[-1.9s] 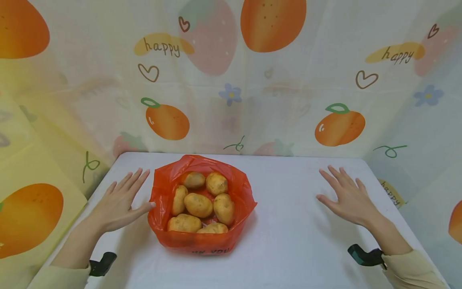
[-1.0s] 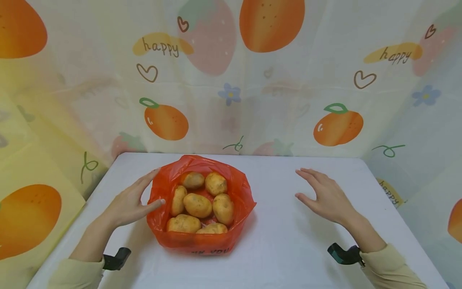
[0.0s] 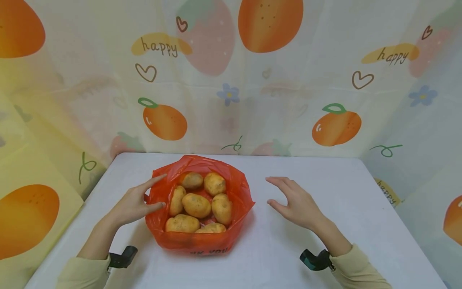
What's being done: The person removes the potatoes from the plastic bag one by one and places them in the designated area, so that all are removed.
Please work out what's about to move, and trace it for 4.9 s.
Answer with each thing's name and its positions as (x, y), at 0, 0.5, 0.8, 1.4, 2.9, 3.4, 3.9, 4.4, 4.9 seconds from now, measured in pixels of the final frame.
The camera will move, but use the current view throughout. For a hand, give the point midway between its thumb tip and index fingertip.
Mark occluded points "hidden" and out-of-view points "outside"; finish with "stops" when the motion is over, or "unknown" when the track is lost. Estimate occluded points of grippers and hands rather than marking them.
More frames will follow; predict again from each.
right hand: (263, 191) (250, 190) (239, 189) (219, 189) (217, 201) (217, 204) (215, 204) (216, 200) (217, 196)

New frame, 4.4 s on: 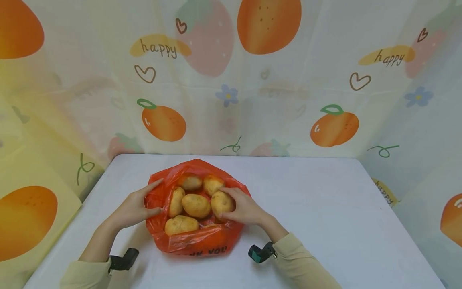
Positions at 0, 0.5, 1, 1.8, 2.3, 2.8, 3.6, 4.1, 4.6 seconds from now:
yellow potato: (222, 206) (221, 201) (232, 187) (252, 171) (259, 169) (262, 167) (271, 170) stops
right hand: (215, 201) (216, 197) (227, 184) (247, 168) (253, 164) (257, 162) (265, 167) stops

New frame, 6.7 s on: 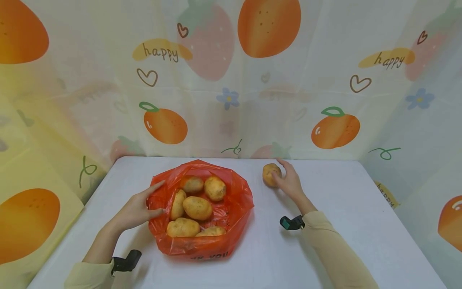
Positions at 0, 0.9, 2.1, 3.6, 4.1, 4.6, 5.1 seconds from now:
speckled yellow potato: (212, 232) (212, 232) (212, 232) (210, 238) (210, 237) (213, 231) (216, 218)
right hand: (270, 166) (246, 171) (205, 214) (205, 237) (205, 236) (207, 230) (211, 215)

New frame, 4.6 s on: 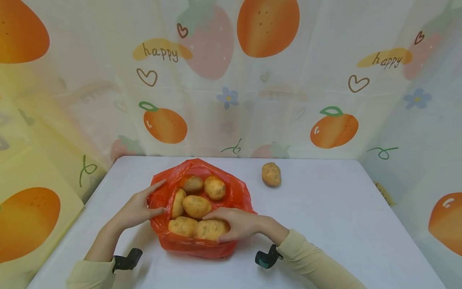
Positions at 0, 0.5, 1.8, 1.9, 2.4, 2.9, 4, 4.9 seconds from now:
speckled yellow potato: (212, 230) (215, 217) (254, 183) (256, 180) (271, 173) (283, 168) (292, 170) (291, 173)
right hand: (207, 228) (210, 213) (249, 183) (253, 180) (267, 174) (279, 168) (289, 169) (289, 170)

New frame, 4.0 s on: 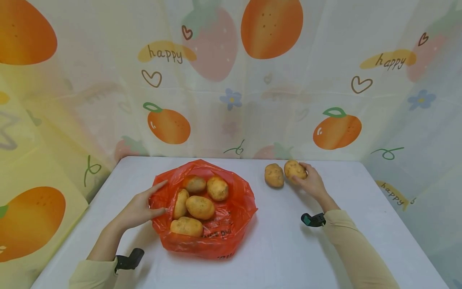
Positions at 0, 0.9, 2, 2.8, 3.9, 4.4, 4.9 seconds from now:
right hand: (292, 170) (291, 171) (291, 171) (291, 172) (290, 166) (276, 164) (254, 162)

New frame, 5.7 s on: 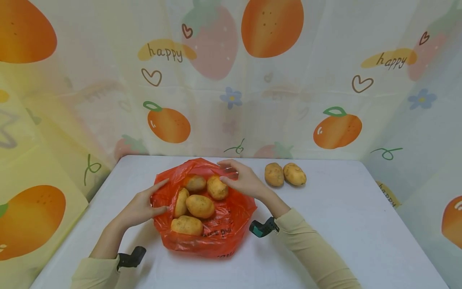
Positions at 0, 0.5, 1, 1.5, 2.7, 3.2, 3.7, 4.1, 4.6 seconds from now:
smooth oval yellow potato: (200, 206) (200, 206) (200, 206) (200, 206) (199, 206) (201, 201) (206, 195) (215, 186) (232, 176)
right hand: (215, 171) (202, 177) (199, 185) (195, 194) (192, 202) (194, 197) (199, 190) (209, 181) (227, 171)

